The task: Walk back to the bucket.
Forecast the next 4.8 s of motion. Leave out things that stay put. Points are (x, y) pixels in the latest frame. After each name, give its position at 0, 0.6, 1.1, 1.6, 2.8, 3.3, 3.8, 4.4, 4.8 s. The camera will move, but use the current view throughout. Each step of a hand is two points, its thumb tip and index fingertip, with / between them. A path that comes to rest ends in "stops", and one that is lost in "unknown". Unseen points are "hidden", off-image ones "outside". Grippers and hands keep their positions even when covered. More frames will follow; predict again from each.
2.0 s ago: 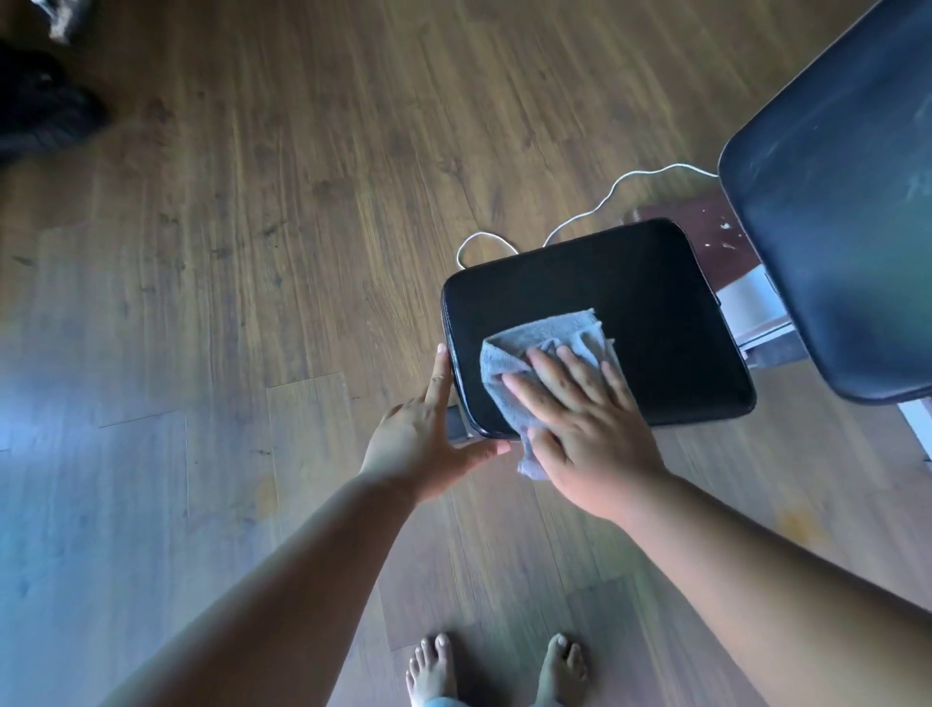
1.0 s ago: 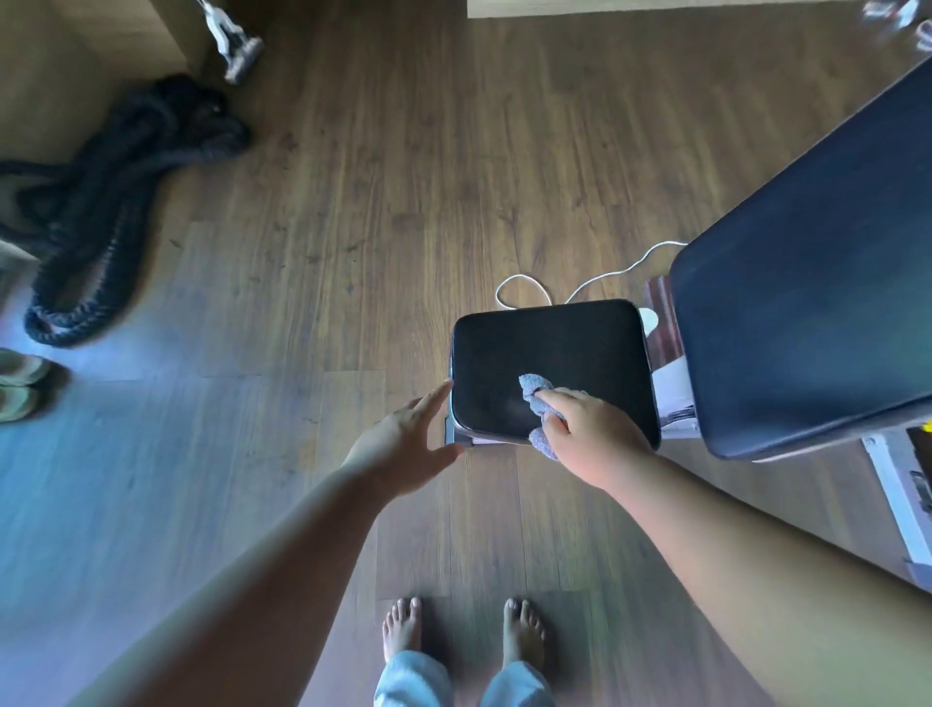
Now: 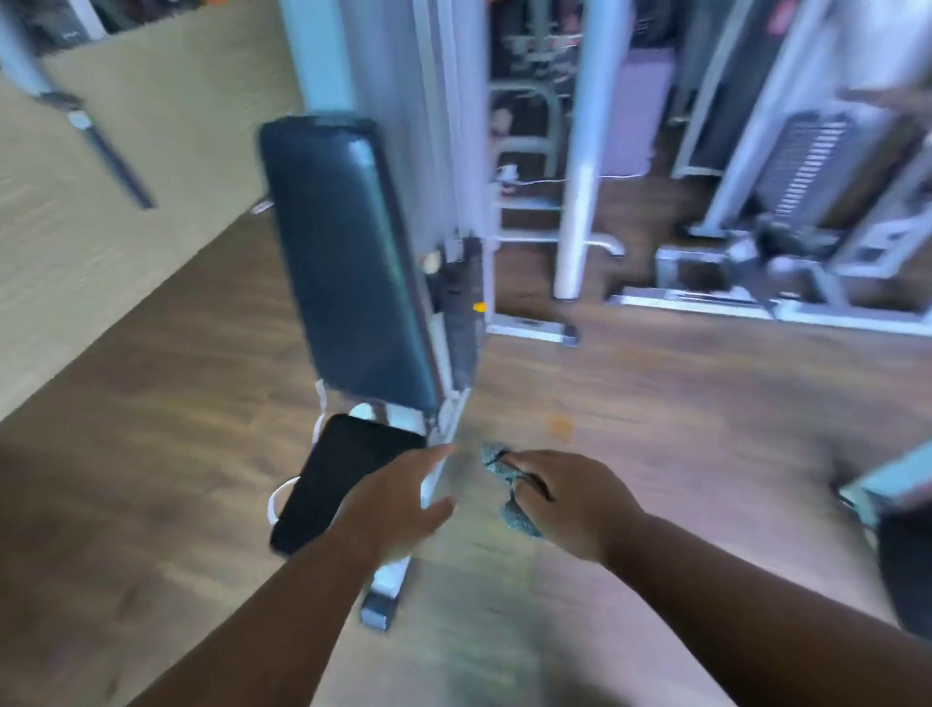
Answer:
left hand: (459, 491)/(453, 434) outside unknown

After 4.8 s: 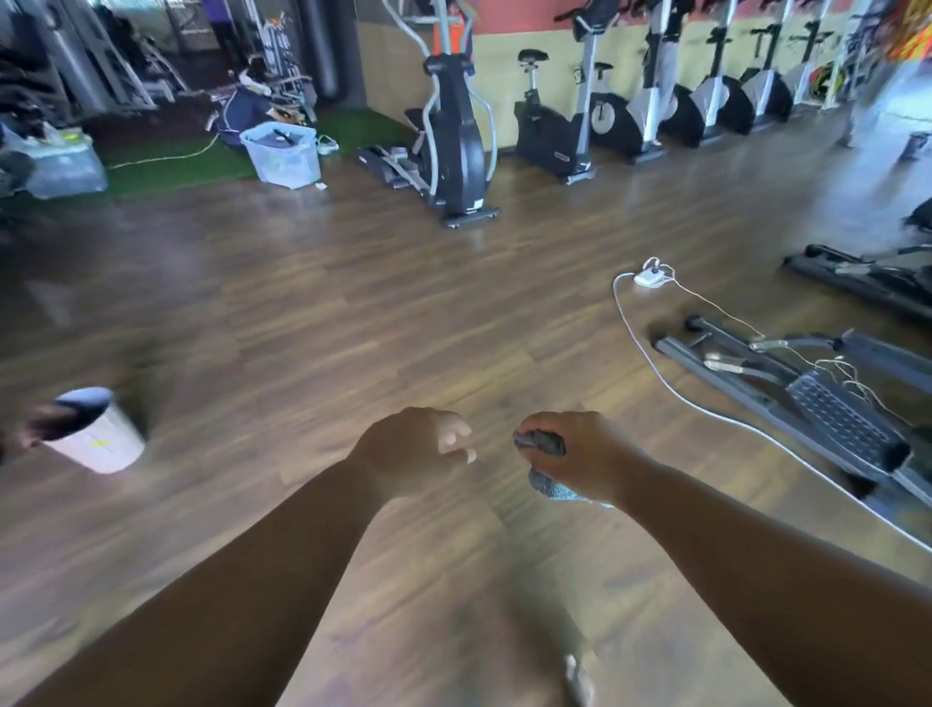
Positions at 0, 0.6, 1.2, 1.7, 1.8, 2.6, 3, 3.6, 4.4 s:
grey cleaning rag: (546, 464) (346, 315) (220, 258) (131, 230) (108, 230) outside outside outside outside
left hand: (476, 452)/(473, 431) (312, 332)/(305, 327) (179, 264)/(175, 264) (94, 247)/(90, 250) (77, 248)/(72, 252) outside outside outside outside
right hand: (525, 454)/(521, 438) (333, 312)/(327, 309) (208, 255)/(203, 254) (115, 227)/(109, 229) (95, 228)/(88, 231) outside outside outside outside

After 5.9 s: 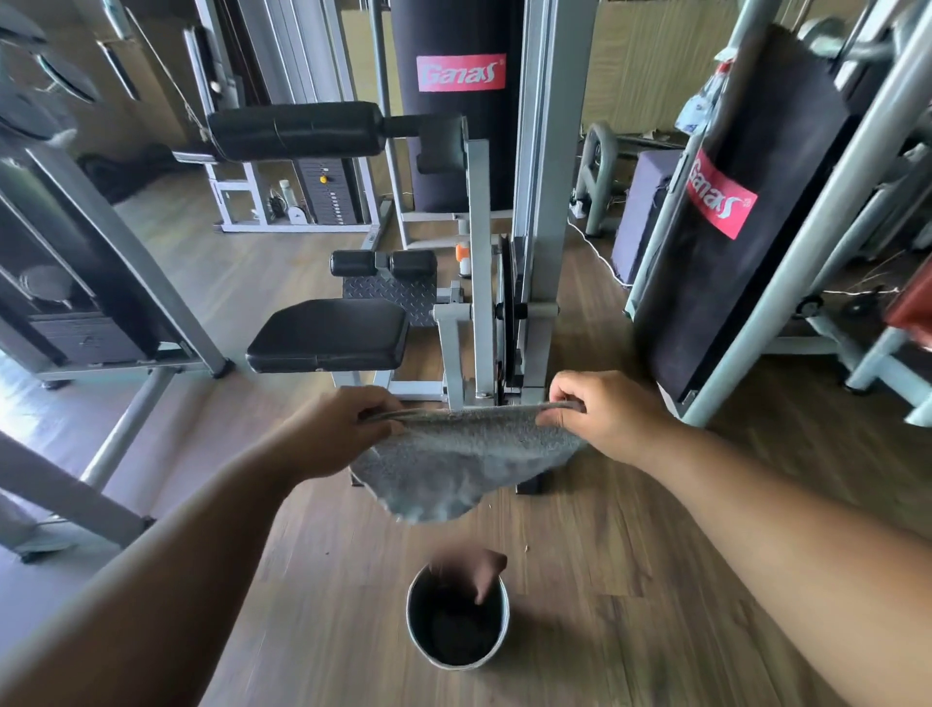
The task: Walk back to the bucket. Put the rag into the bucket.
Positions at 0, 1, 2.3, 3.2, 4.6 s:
grey cleaning rag: (459, 455) (518, 461) (548, 474) (445, 608) (462, 666)
left hand: (393, 425)/(399, 426) (488, 367)/(516, 398) (480, 438)/(492, 432) (405, 603)/(413, 603) (451, 675)/(453, 656)
right hand: (539, 420)/(565, 415) (504, 422)/(513, 410) (593, 421)/(585, 415) (482, 607)/(479, 607) (492, 670)/(481, 660)

